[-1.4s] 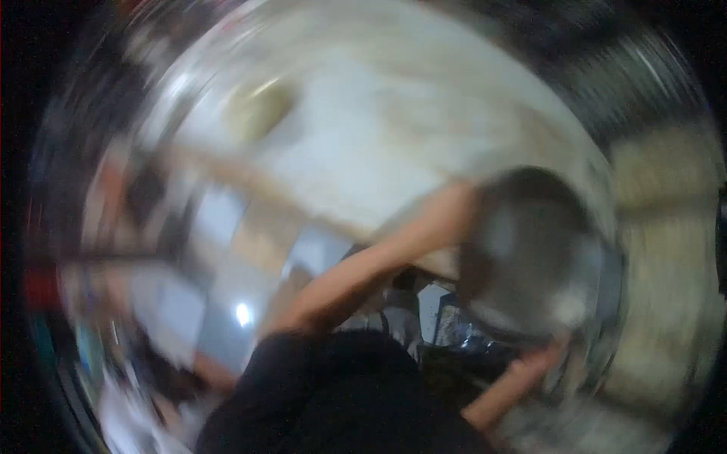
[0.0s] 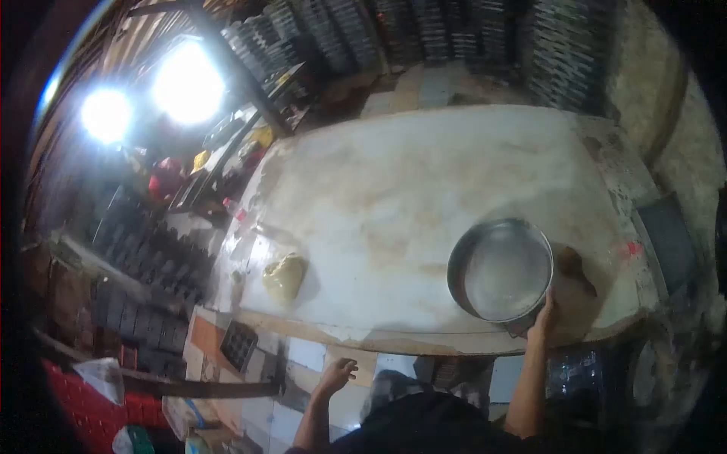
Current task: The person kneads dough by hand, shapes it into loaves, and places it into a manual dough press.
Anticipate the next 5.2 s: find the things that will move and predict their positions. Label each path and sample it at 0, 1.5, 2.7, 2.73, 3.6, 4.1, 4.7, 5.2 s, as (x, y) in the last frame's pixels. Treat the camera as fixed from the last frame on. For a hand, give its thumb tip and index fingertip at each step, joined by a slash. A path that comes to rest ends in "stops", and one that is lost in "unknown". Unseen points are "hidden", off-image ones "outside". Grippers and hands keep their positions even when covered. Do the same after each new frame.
round metal pan: (501, 270) (431, 315) stops
pale dough lump: (284, 277) (269, 315) (289, 313) (285, 309) (268, 324) (276, 332) (266, 315) (282, 315)
left hand: (352, 364)/(356, 364) (242, 300)/(261, 302) (256, 294)/(274, 302) (254, 296)/(270, 301) (249, 304)/(262, 304) (285, 331)/(272, 317) (239, 312)/(248, 305) (266, 303)/(275, 308)
right hand: (553, 287)/(549, 291) (231, 302)/(251, 275) (263, 295)/(275, 291) (254, 295)/(265, 292) (250, 295)/(252, 297) (253, 311)/(264, 309) (231, 308)/(244, 305) (267, 307)/(276, 295)

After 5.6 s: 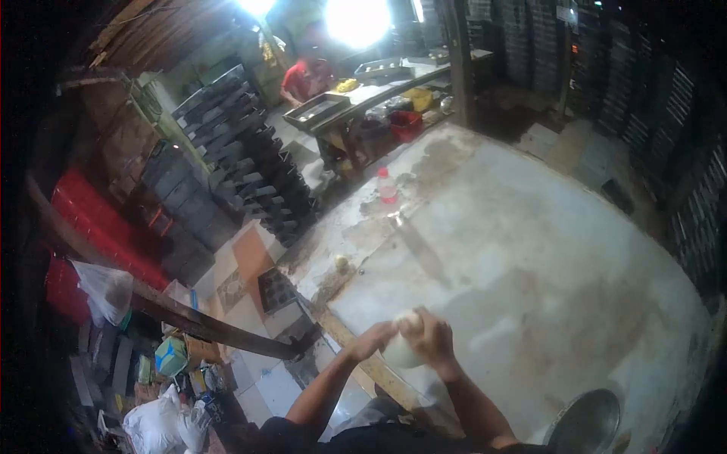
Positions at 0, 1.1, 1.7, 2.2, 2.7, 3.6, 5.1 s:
pale dough lump: (404, 343) (425, 363) (394, 372) (392, 345) (407, 365) (405, 370) (414, 263)
left hand: (397, 332)/(405, 330) (384, 380)/(409, 359) (408, 354)/(415, 342) (412, 372)/(408, 341) (392, 321)/(403, 336) (392, 349)/(392, 347) (392, 263)/(394, 250)
right hand: (406, 325)/(409, 324) (418, 360)/(426, 361) (420, 335)/(407, 338) (410, 335)/(419, 334) (408, 336)/(407, 331) (406, 351)/(406, 354) (336, 264)/(342, 253)

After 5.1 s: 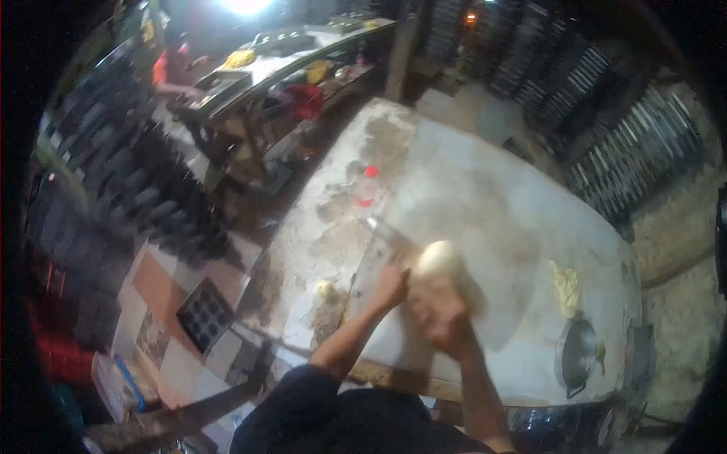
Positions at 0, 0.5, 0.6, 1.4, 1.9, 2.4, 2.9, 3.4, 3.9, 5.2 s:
pale dough lump: (566, 288) (566, 288) (566, 288) (591, 313) (471, 423) (464, 365) (514, 313) (465, 338) (475, 385) (477, 360)
left hand: (408, 270)/(405, 254) (426, 324)/(427, 306) (430, 321)/(428, 305) (439, 342)/(439, 325) (397, 427)/(396, 418) (474, 384)/(475, 353) (506, 331)/(497, 324) (474, 360)/(458, 331) (481, 353)/(491, 353) (462, 381)/(458, 358)
right hand: (420, 309)/(420, 290) (535, 327)/(544, 318) (547, 318)/(561, 306) (590, 323)/(592, 313) (515, 410)/(522, 393) (483, 388)/(496, 370) (538, 297)/(526, 289) (480, 330)/(470, 333) (508, 360)/(495, 356) (484, 367)/(479, 355)

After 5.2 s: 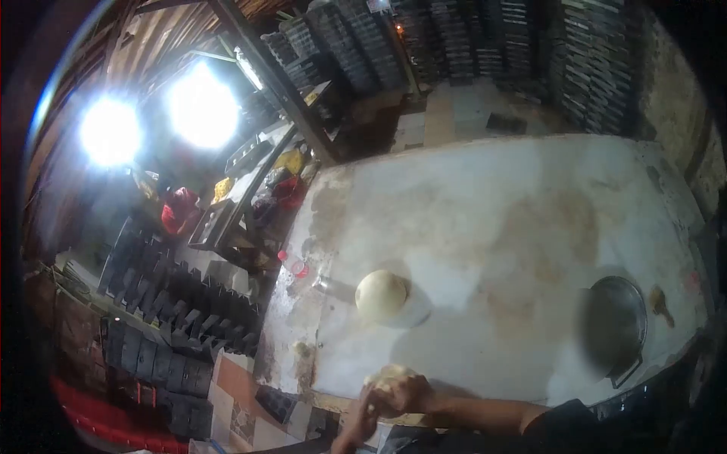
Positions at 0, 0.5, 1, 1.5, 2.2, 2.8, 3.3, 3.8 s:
pale dough lump: (392, 386) (382, 378) (416, 390) (404, 394) (384, 368) (383, 374) (410, 361) (379, 384)
left hand: (381, 407)/(374, 385) (379, 379)/(388, 365) (412, 421)/(413, 393) (403, 370)/(406, 359) (385, 368)/(381, 357) (372, 395)/(378, 378) (410, 345)/(416, 343) (391, 403)/(379, 380)
right hand: (378, 394)/(380, 381) (381, 381)/(398, 367) (425, 392)/(439, 383) (404, 376)/(406, 360) (377, 368)/(392, 352) (380, 386)/(392, 377) (421, 352)/(430, 339) (378, 380)/(379, 373)

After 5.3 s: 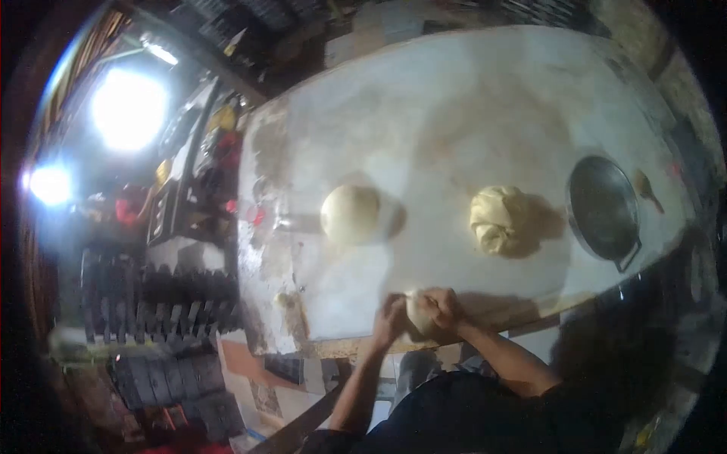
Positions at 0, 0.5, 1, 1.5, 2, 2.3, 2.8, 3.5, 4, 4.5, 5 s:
pale dough lump: (419, 316) (411, 306) (421, 318) (304, 329) (367, 301) stops
pale dough lump: (499, 220) (499, 220) (499, 220) (499, 220) (499, 220) (488, 234) (479, 275) (455, 301) (463, 271) (456, 265) (461, 290)
left hand: (405, 304)/(406, 298) (402, 282)/(396, 281) (416, 309)/(415, 285) (306, 310)/(307, 299) (351, 278)/(355, 270) (461, 259)/(456, 255) (469, 260)/(466, 268) (467, 337)/(451, 304) (447, 249)/(451, 246) (491, 297)/(463, 271) (444, 252)/(457, 247)
right hand: (420, 299)/(418, 297) (403, 268)/(407, 272) (441, 294)/(440, 281) (293, 363)/(297, 346) (512, 180)/(519, 184) (491, 256)/(494, 237) (520, 258)/(503, 263) (455, 291)/(467, 278) (470, 250)/(462, 236) (452, 257)/(449, 247) (458, 258)/(456, 246)

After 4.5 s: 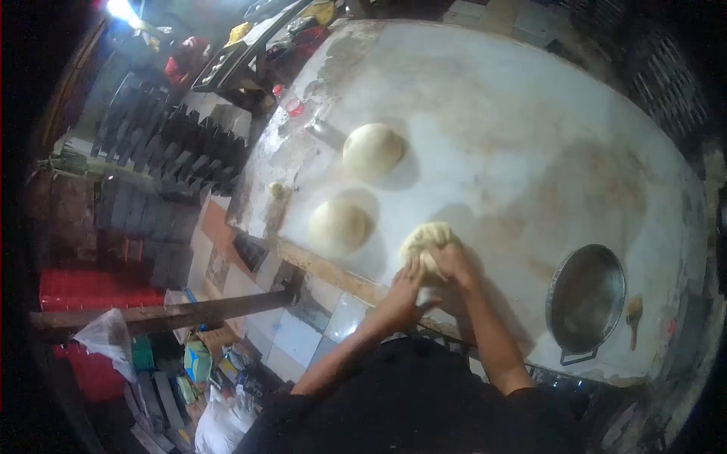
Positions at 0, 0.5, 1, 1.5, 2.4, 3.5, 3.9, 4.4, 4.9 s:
pale dough lump: (428, 249) (416, 271) (422, 255) (422, 290) (403, 271) (414, 291) (421, 294) (410, 294) (376, 122)
left hand: (436, 294)/(427, 255) (421, 230)/(438, 234) (436, 292)/(444, 261) (425, 256)/(433, 248) (401, 226)/(419, 237) (407, 273)/(406, 268) (416, 282)/(409, 271) (416, 276)/(417, 256) (347, 142)/(344, 133)
right hand: (428, 239)/(433, 230) (426, 241)/(434, 231) (443, 256)/(450, 256) (423, 238)/(425, 234) (426, 237)/(425, 232) (420, 269)/(425, 272) (417, 265)/(422, 268) (428, 275)/(429, 257) (369, 154)/(380, 153)

